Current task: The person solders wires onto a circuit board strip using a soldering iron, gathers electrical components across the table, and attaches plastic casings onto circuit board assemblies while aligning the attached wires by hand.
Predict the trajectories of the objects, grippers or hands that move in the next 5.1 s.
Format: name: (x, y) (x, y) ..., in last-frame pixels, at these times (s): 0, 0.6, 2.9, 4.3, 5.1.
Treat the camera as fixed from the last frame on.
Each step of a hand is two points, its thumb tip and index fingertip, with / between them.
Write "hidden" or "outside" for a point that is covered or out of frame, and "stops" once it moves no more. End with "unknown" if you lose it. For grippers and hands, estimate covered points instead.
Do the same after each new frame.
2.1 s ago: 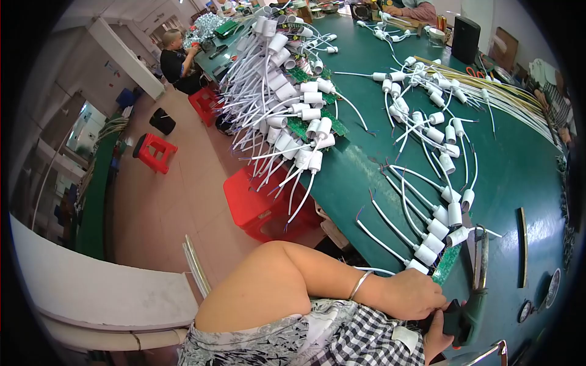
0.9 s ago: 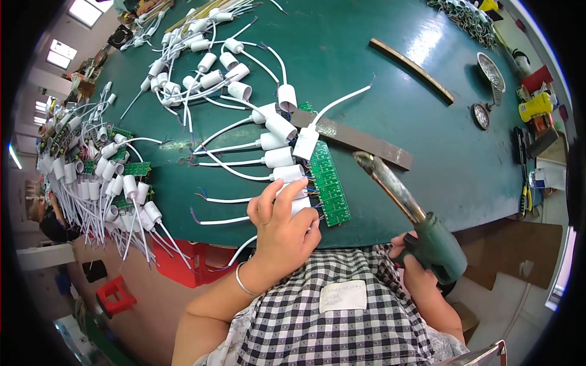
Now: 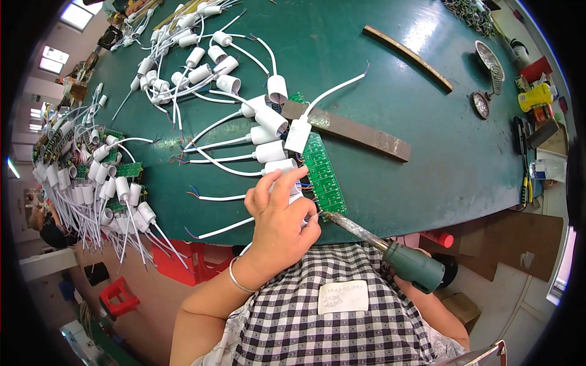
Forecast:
green soldering iron: (401, 258) (406, 261) (401, 256) (517, 186) (503, 198)
right hand: (391, 276)/(391, 265) (390, 281)/(392, 267) (390, 272)/(391, 262) (508, 192)/(509, 176) (491, 206)/(491, 184)

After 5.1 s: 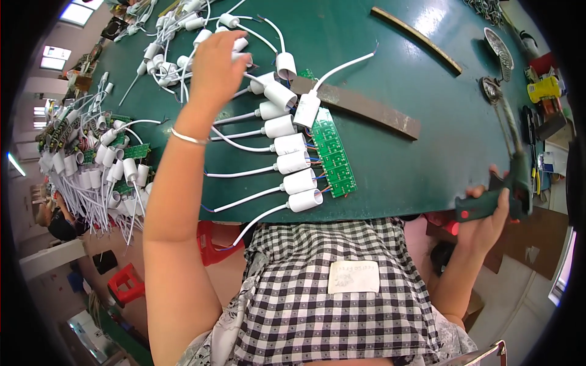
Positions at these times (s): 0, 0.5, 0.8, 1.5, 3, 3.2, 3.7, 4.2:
green soldering iron: (513, 183) (468, 120) (518, 163) (506, 135) stops
green circuit board strip with white sockets: (331, 151) (331, 151) (331, 151) (331, 151) (320, 108) (313, 98) (245, 57) (245, 57)
flat dark metal file: (357, 106) (357, 106) (357, 106) (342, 103) (422, 112) stops
bunch of white wired lamp sockets: (188, 46) (188, 46) (188, 46) (188, 46) (200, 24) (191, 35) (196, 35) outside
left hand: (250, 58)/(248, 38) (304, 107)/(318, 69) (248, 131)/(261, 107) (178, 146)/(166, 122) (174, 42)/(154, 32) (151, 59)/(131, 60) (197, 42)/(192, 28) (137, 1)/outside
right hand: (502, 190)/(501, 168) (468, 137)/(456, 114) (516, 167)/(508, 156) (383, 130)/(383, 94) (321, 136)/(304, 103) (348, 122)/(327, 72) (217, 49)/(214, 18) outside

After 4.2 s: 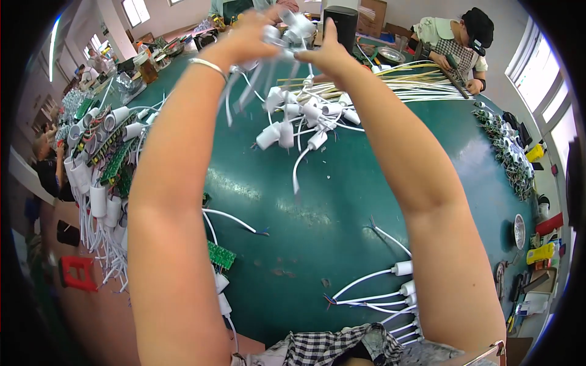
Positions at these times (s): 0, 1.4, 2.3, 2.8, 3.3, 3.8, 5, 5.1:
bunch of white wired lamp sockets: (286, 35) (307, 66) (254, 62) stops
white lamp socket with cable: hidden (344, 147) (334, 173) hidden hidden hidden hidden hidden
white lamp socket with cable: hidden hidden (323, 122) (326, 147) (337, 185) (267, 68) hidden hidden
white lamp socket with cable: hidden hidden hidden (281, 122) (287, 118) (262, 78) (225, 20) (216, 23)
left hand: (283, 57)/(279, 22) (266, 63)/(273, 45) (313, 122)/(323, 116) (242, 42)/(253, 36) (298, 127)/(282, 112) (259, 97)/(259, 94) (231, 30)/(212, 17) (245, 39)/(223, 22)
right hand: (300, 63)/(328, 32) (308, 57)/(317, 42) (331, 185)/(335, 163) (334, 76)/(316, 62) (342, 195)/(332, 184) (331, 104)/(288, 101) (393, 261)/(384, 243) (398, 263)/(389, 243)

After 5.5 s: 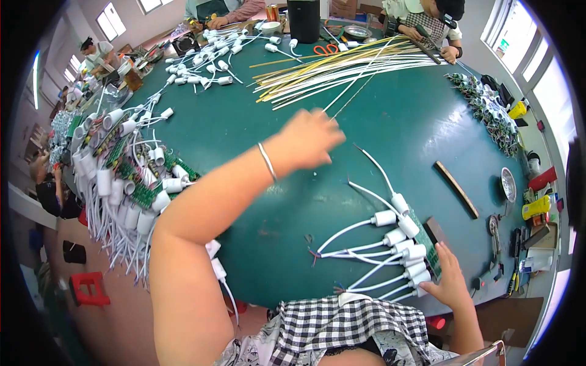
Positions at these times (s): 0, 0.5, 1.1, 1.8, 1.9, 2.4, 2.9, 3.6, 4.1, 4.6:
green circuit board strip with white sockets: (423, 242) (420, 256) (414, 295) (401, 329) (395, 328) (395, 329) (408, 317) (410, 314) (398, 300) (400, 298)
flat dark metal file: (437, 233) (437, 233) (437, 233) (437, 233) (437, 233) (437, 233) (437, 233) (437, 233) (434, 199) (467, 158)
narrow brass-colored bar: (457, 188) (457, 188) (457, 188) (457, 188) (457, 188) (457, 188) (457, 188) (457, 188) (457, 188) (477, 159)
left hand: (324, 160)/(337, 137) (336, 304)/(353, 284) (376, 274)/(382, 231) (393, 310)/(408, 302) (380, 313)/(398, 289) (378, 312)/(395, 288) (372, 300)/(387, 296) (381, 308)/(381, 273) (359, 296)/(361, 258) (362, 293)/(357, 254)
right hand: (422, 287)/(438, 246) (419, 257)/(423, 238) (420, 294)/(422, 286) (386, 332)/(387, 304) (377, 336)/(382, 310) (380, 340)/(387, 317) (434, 342)/(436, 329) (409, 290)/(404, 275) (443, 217)/(449, 210) (474, 169)/(475, 165)

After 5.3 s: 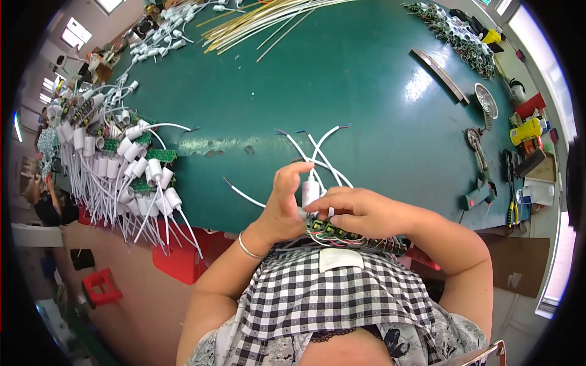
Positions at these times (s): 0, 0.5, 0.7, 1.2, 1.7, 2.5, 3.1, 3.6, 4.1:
green circuit board strip with white sockets: (348, 235) (355, 248) (365, 246) (372, 212) (345, 187) (339, 195) (344, 234) (346, 231) (350, 229)
left hand: (323, 209)/(304, 165) (336, 225)/(338, 185) (339, 224)/(344, 188) (345, 210)/(339, 198) (329, 194)/(321, 184) (329, 198)/(325, 184) (318, 220)/(326, 220) (331, 226)/(339, 220) (312, 221)/(320, 221)
right hand: (335, 219)/(310, 211) (344, 238)/(317, 234) (347, 236)/(338, 233) (369, 215)/(352, 192) (346, 191)/(329, 181) (336, 203)/(337, 189) (373, 234)/(345, 215) (369, 239)/(369, 227) (380, 245)/(376, 204)

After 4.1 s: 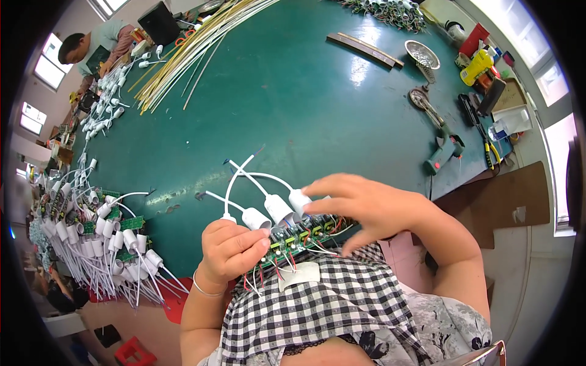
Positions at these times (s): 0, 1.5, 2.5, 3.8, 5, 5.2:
green circuit board strip with white sockets: (300, 240) (274, 209) (281, 211) (276, 188) (275, 210) (287, 210)
left hand: (262, 243)/(266, 242) (252, 216)/(244, 207) (255, 199)/(250, 192) (236, 205)/(228, 199) (248, 215)/(248, 216) (258, 210)/(259, 206)
right hand: (336, 245)/(313, 209) (307, 198)/(323, 188) (319, 156)/(321, 154) (309, 177)/(316, 157) (305, 201)/(300, 193) (309, 202)/(305, 195)

